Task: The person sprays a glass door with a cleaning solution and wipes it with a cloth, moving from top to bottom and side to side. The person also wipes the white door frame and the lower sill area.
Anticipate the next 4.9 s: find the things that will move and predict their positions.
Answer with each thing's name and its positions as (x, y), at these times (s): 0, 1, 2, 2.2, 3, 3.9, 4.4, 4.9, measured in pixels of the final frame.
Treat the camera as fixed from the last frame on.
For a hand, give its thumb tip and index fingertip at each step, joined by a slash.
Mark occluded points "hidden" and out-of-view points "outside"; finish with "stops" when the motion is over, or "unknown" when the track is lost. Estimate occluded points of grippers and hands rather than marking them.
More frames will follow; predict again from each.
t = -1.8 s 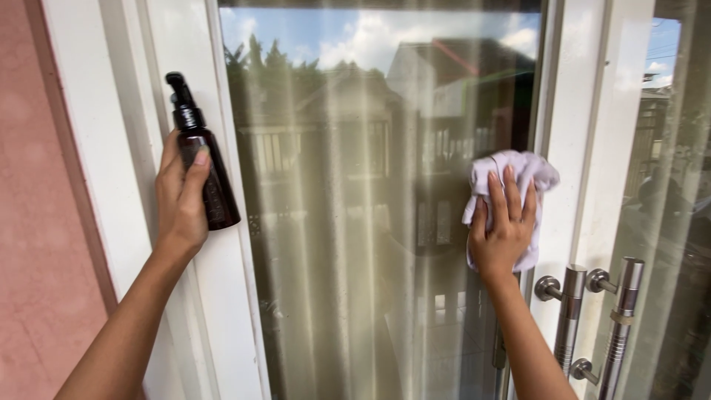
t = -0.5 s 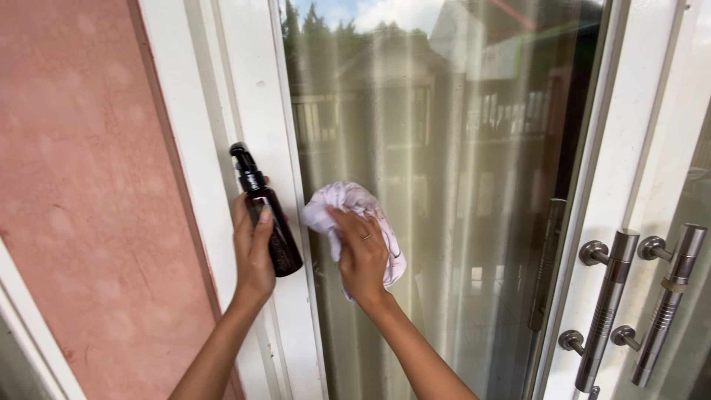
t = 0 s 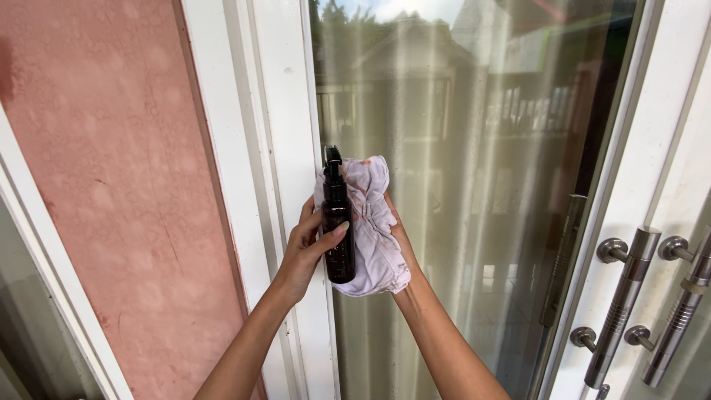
dark spray bottle: (337, 219) (348, 225) (349, 263) (343, 268) (447, 269) (585, 303) (594, 362) (527, 362)
pale lilac cloth: (368, 228) (362, 244) (265, 281) (251, 284) (262, 285) (260, 286) (257, 285) (255, 293)
left hand: (345, 230)/(352, 218) (363, 240)/(358, 220) (277, 295)/(261, 271) (265, 296)/(247, 275) (275, 294)/(259, 275) (271, 294)/(254, 278) (268, 293)/(252, 277) (266, 301)/(249, 284)
right hand: (365, 206)/(365, 173) (325, 213)/(354, 179) (333, 250)/(344, 244) (329, 254)/(344, 269) (429, 246)/(447, 260) (566, 274)/(588, 275) (570, 337)/(588, 360) (505, 339)/(525, 354)

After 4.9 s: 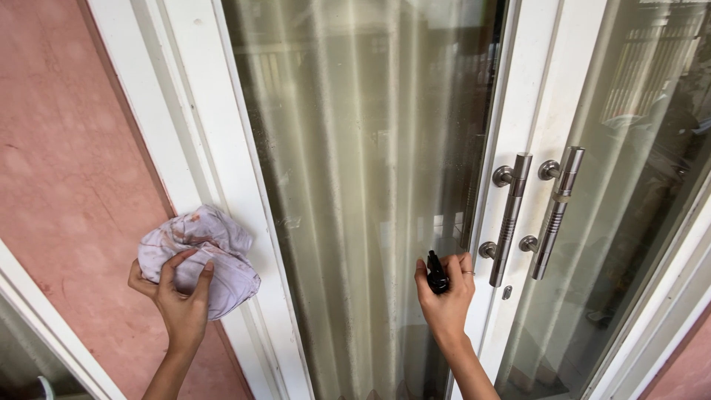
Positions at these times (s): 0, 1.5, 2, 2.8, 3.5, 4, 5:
dark spray bottle: (438, 279) (338, 339) (395, 320) (476, 300) (355, 271) (295, 307) (199, 260)
pale lilac cloth: (201, 261) (185, 271) (188, 270) (192, 268) (321, 302) (328, 319) (338, 91)
left hand: (213, 267)/(194, 254) (200, 274)/(180, 261) (202, 273)/(184, 261) (206, 272)/(186, 261) (357, 338)/(324, 293) (320, 326)/(301, 293) (237, 276)/(225, 296)
right hand: (421, 265)/(437, 273) (327, 327)/(337, 331) (384, 306)/(393, 321) (464, 281)/(468, 292) (340, 252)/(358, 227) (309, 303)/(330, 244) (329, 108)/(338, 98)

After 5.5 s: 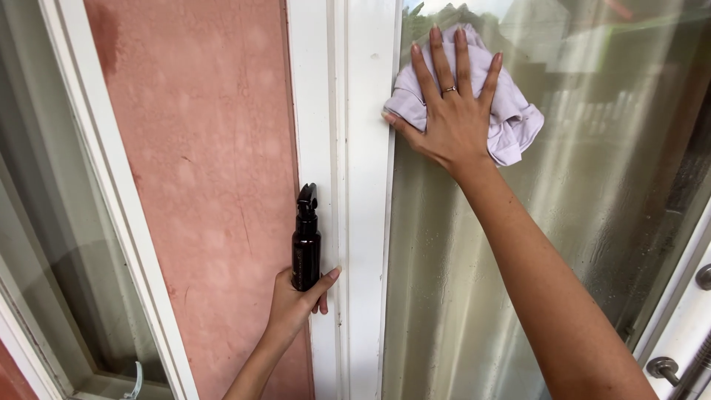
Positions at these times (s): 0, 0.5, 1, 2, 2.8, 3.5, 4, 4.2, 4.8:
dark spray bottle: (306, 244) (306, 232) (304, 230) (309, 232) (301, 236) (281, 232) stops
pale lilac cloth: (467, 94) (452, 169) (437, 265) (437, 293) (455, 96) (610, 105) (705, 117) (702, 117) (676, 174)
left hand: (336, 274)/(317, 295) (336, 263)/(321, 281) (333, 260)/(321, 276) (337, 266)/(326, 278) (331, 265)/(326, 273) (312, 262)/(307, 263) (309, 258)/(308, 255) (311, 255)/(309, 257) (308, 261)/(310, 257)
right hand: (382, 113)/(415, 44) (383, 181)/(406, 133) (377, 275)/(391, 238) (383, 301)/(401, 267) (387, 98)/(430, 47) (533, 88)/(596, 43) (629, 98)/outside (621, 100)/outside (604, 165)/(689, 126)

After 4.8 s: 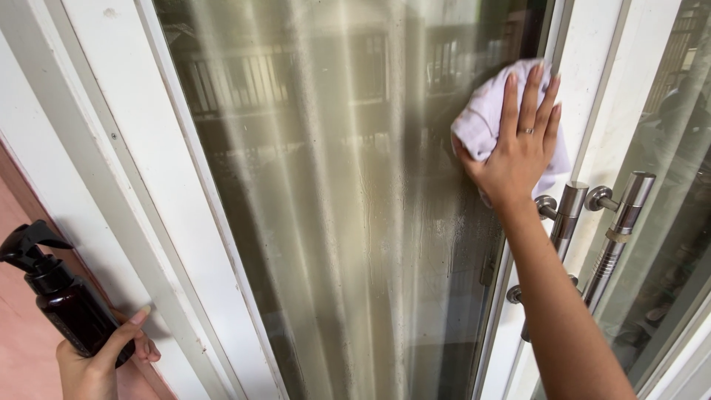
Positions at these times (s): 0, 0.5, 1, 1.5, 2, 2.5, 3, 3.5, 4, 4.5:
dark spray bottle: (69, 300) (74, 299) (98, 287) (192, 252) (195, 275) (196, 274) (198, 273) (194, 274) (200, 278) (206, 287)
pale lilac cloth: (510, 129) (495, 178) (380, 180) (301, 213) (281, 225) (298, 281) (434, 257) (518, 239) (506, 300) (435, 320)
left hand: (134, 326)/(140, 319) (136, 327)/(142, 320) (162, 313)/(170, 317) (239, 288)/(236, 295) (247, 302)/(251, 312) (244, 312)/(244, 323) (246, 310)/(243, 315) (236, 315)/(237, 312) (246, 318)/(244, 321) (252, 326)/(249, 327)
right hand: (450, 130)/(511, 77) (443, 165)/(508, 131) (325, 177)/(380, 135) (257, 216)/(284, 167) (240, 233)/(252, 185) (264, 290)/(265, 251) (393, 261)/(413, 222) (475, 239)/(520, 210) (465, 302)/(508, 272) (388, 319)/(432, 289)

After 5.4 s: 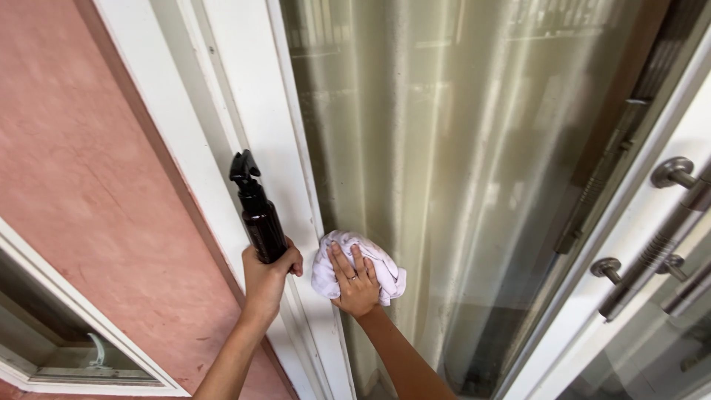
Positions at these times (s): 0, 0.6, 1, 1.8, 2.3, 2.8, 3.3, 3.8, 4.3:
dark spray bottle: (259, 213) (258, 219) (252, 219) (267, 253) (281, 260) (280, 258) (292, 264) (370, 284) (411, 326)
pale lilac cloth: (358, 269) (452, 290) (565, 285) (531, 314) (389, 315) (387, 319) (434, 316) (446, 332) (462, 364)
left hand: (295, 256)/(295, 252) (292, 260)/(293, 253) (290, 259)/(290, 255) (299, 293)/(302, 291) (312, 303)/(313, 293) (314, 300)/(316, 294) (321, 304)/(321, 297) (397, 329)/(396, 303) (450, 380)/(442, 352)
right hand: (325, 279)/(330, 249) (424, 290)/(430, 270) (528, 279)/(575, 265) (496, 301)/(527, 287) (358, 314)/(379, 294) (360, 325)/(354, 308) (408, 329)/(400, 306) (463, 306)/(457, 302) (481, 318)/(460, 317)

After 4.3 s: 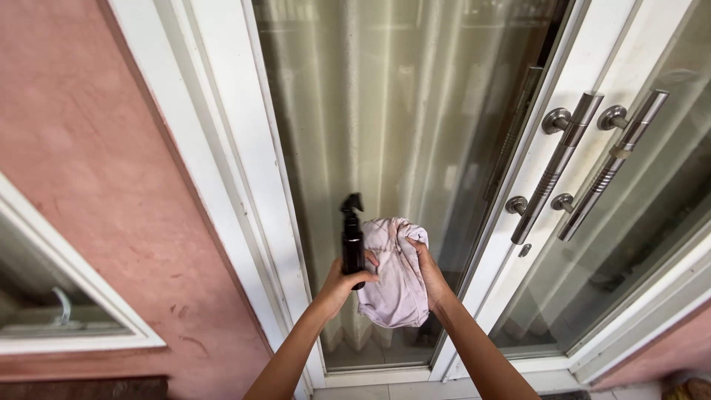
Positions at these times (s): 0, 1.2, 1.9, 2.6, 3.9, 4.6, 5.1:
dark spray bottle: (352, 244) (340, 338) (330, 318) (343, 321) (447, 341) (416, 351) (374, 346)
pale lilac cloth: (392, 272) (345, 398) (311, 380) (311, 376) (361, 375) (347, 383) (321, 390)
left hand: (381, 280)/(377, 263) (366, 397)/(350, 376) (313, 368)/(310, 357) (314, 362)/(311, 353) (362, 362)/(360, 348) (349, 371)/(348, 359) (323, 377)/(321, 365)
right hand: (405, 235)/(393, 241) (320, 336)/(327, 311) (318, 316)/(326, 301) (333, 316)/(336, 299) (435, 331)/(444, 322) (408, 346)/(413, 333) (368, 346)/(369, 328)

